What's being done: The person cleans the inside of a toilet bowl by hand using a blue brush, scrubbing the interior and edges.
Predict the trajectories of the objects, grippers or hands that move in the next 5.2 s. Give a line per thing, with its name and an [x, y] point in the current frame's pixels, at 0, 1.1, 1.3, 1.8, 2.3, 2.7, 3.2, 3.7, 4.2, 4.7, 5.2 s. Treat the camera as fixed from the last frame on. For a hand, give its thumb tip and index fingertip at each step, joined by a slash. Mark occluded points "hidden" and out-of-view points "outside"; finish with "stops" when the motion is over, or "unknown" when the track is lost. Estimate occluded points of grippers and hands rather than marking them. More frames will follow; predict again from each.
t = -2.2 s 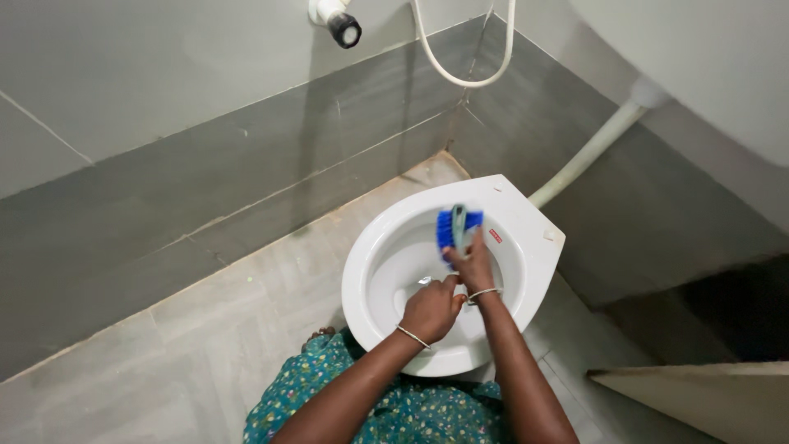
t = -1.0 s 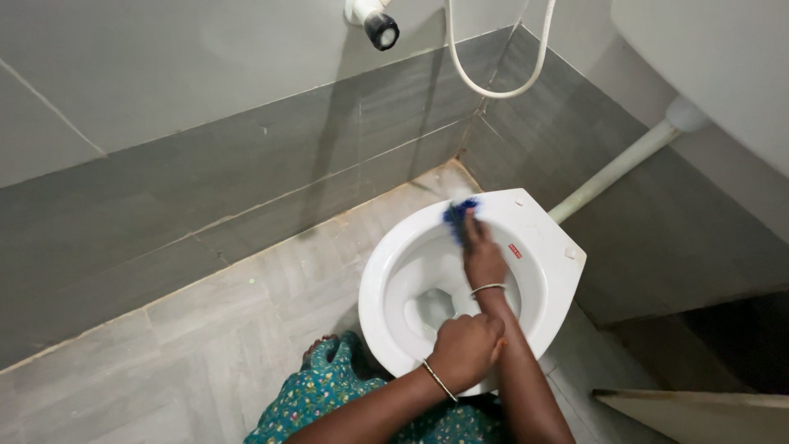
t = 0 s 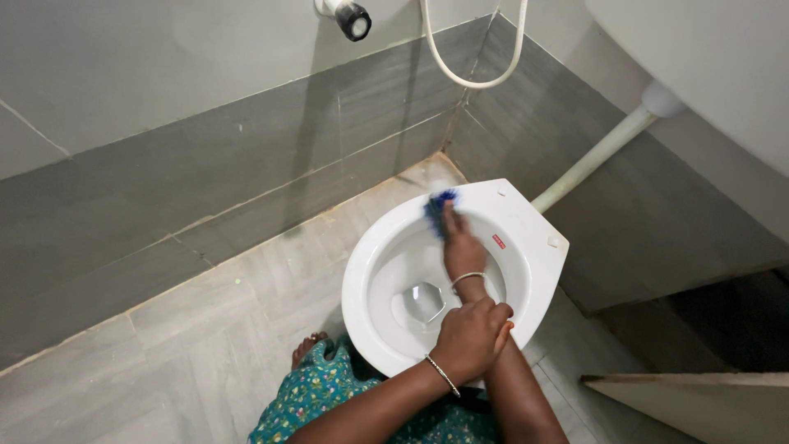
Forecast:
blue-bristled toilet brush with green handle: [443, 213] [465, 213] [511, 218] [395, 234] [514, 228] [524, 255] [505, 275] [461, 300] [392, 275] [424, 251] [395, 306]
left hand: [509, 328]/[506, 318] [505, 324]/[501, 317] [475, 311]/[469, 306] [478, 295]/[469, 289] [505, 314]/[497, 309] [510, 330]/[504, 314] [472, 324]/[462, 309] [465, 322]/[454, 307] [454, 296]/[443, 286] [455, 294]/[454, 282] [476, 306]/[469, 299]
right hand: [455, 240]/[446, 201] [477, 236]/[468, 197] [502, 245]/[518, 205] [410, 258]/[401, 219] [506, 253]/[527, 211] [533, 278]/[527, 240] [522, 296]/[503, 274] [474, 315]/[476, 307] [409, 298]/[401, 285] [422, 265]/[424, 246] [415, 318]/[422, 297]

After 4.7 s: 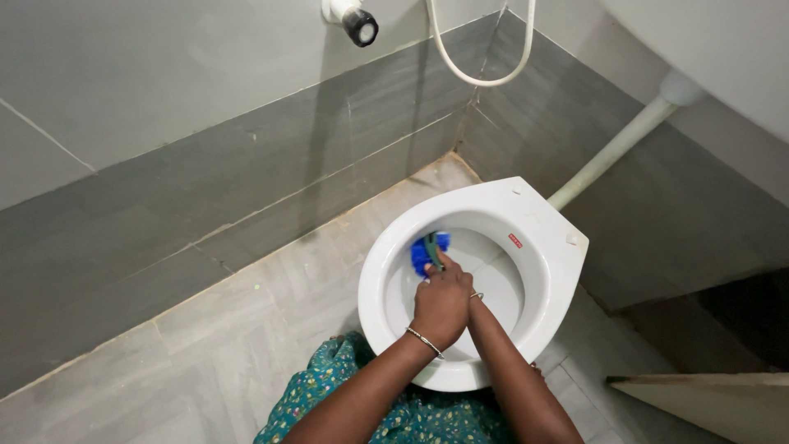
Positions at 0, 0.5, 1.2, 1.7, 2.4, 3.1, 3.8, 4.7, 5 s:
blue-bristled toilet brush with green handle: [432, 253] [404, 308] [454, 248] [400, 293] [414, 265] [429, 249] [400, 311] stops
left hand: [462, 295]/[461, 282] [484, 306]/[478, 299] [503, 324]/[493, 313] [505, 316]/[497, 308] [505, 319]/[491, 306] [498, 313]/[489, 305] [506, 317]/[489, 307] [499, 316]/[479, 308] [500, 317]/[484, 307]
right hand: [430, 266]/[432, 247] [424, 320]/[430, 298] [437, 260]/[451, 245] [421, 317]/[404, 291] [425, 284]/[425, 261] [417, 271]/[416, 258] [424, 327]/[408, 304] [430, 326]/[412, 303] [420, 324]/[403, 301]

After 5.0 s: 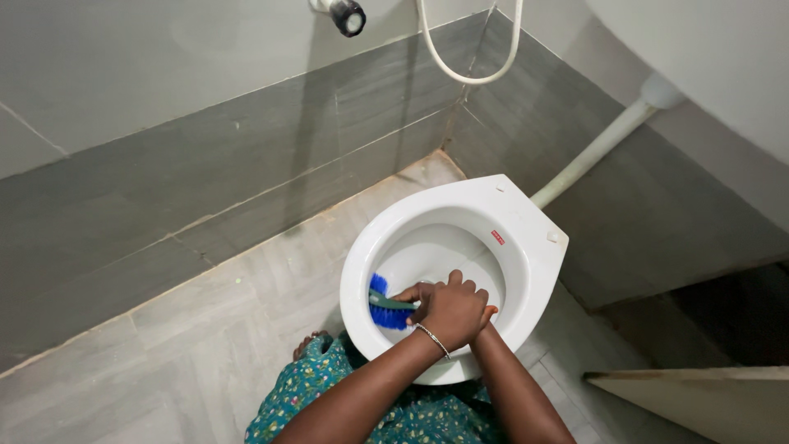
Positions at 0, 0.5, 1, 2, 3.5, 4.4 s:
blue-bristled toilet brush with green handle: [391, 303] [421, 248] [390, 309] [406, 316] [500, 223] [500, 225]
left hand: [492, 314]/[476, 304] [479, 307]/[465, 299] [492, 313]/[476, 304] [410, 271]/[412, 261] [431, 290]/[431, 255] [408, 282]/[420, 249]
right hand: [412, 321]/[396, 297] [413, 272]/[415, 253] [419, 322]/[398, 302] [417, 333]/[402, 319] [501, 255]/[504, 228] [500, 262]/[507, 232]

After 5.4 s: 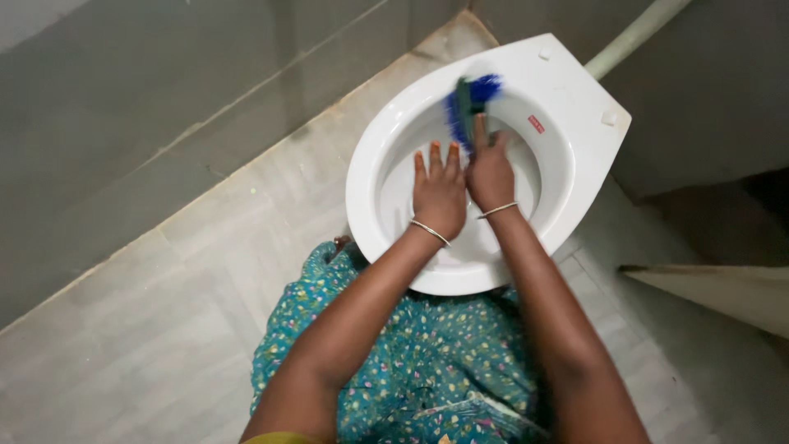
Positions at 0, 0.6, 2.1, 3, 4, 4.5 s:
blue-bristled toilet brush with green handle: [472, 112] [461, 121] [455, 128] [407, 231] [445, 235] [490, 152]
left hand: [454, 188]/[461, 155] [452, 189]/[450, 155] [476, 187]/[474, 154] [482, 204]/[476, 181] [431, 199]/[425, 168] [426, 194]/[427, 171]
right hand: [482, 151]/[490, 107] [462, 158]/[469, 119] [451, 171]/[458, 139] [447, 235]/[445, 235] [477, 246]/[452, 231] [504, 172]/[505, 159]

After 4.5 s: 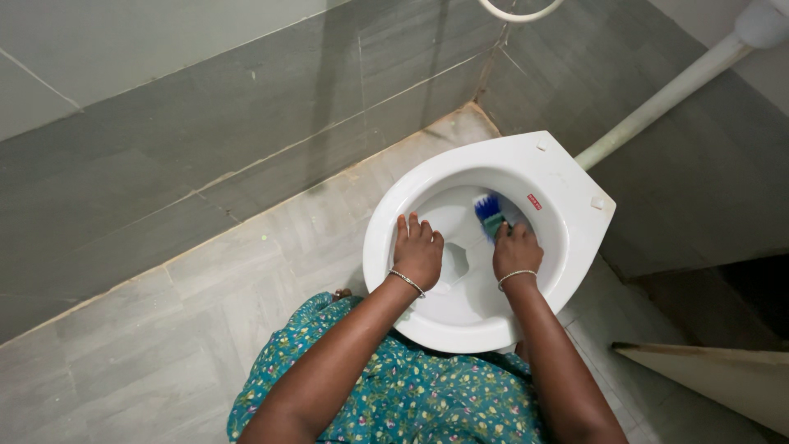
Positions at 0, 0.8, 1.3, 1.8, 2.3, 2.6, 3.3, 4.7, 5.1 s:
blue-bristled toilet brush with green handle: [492, 220] [461, 277] [501, 225] [526, 187] [515, 189] [591, 184] [559, 180] [570, 211] [577, 212]
left hand: [432, 254]/[434, 232] [440, 259]/[440, 238] [449, 266]/[449, 252] [442, 263]/[441, 247] [440, 265]/[441, 249] [442, 264]/[442, 249] [439, 262]/[437, 251] [460, 269]/[459, 255] [464, 270]/[463, 257]
right hand: [505, 239]/[506, 227] [485, 292]/[477, 287] [512, 240]/[515, 244] [532, 226]/[537, 195] [527, 222]/[521, 194] [586, 218]/[590, 194] [559, 216]/[560, 188] [598, 241]/[583, 220] [607, 245]/[592, 221]

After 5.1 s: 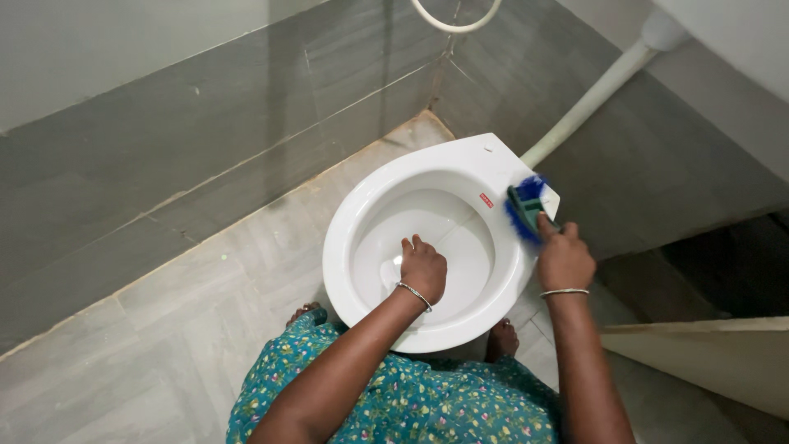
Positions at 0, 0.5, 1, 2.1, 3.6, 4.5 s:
blue-bristled toilet brush with green handle: [529, 210] [511, 222] [473, 250] [495, 197] [500, 192] [501, 192]
left hand: [430, 275]/[428, 262] [434, 274]/[432, 260] [431, 273]/[429, 259] [418, 279]/[412, 253] stops
right hand: [557, 238]/[543, 217] [541, 248]/[528, 225] [494, 258]/[491, 248] [510, 234]/[507, 203] [507, 231]/[511, 197] [507, 230]/[512, 197]

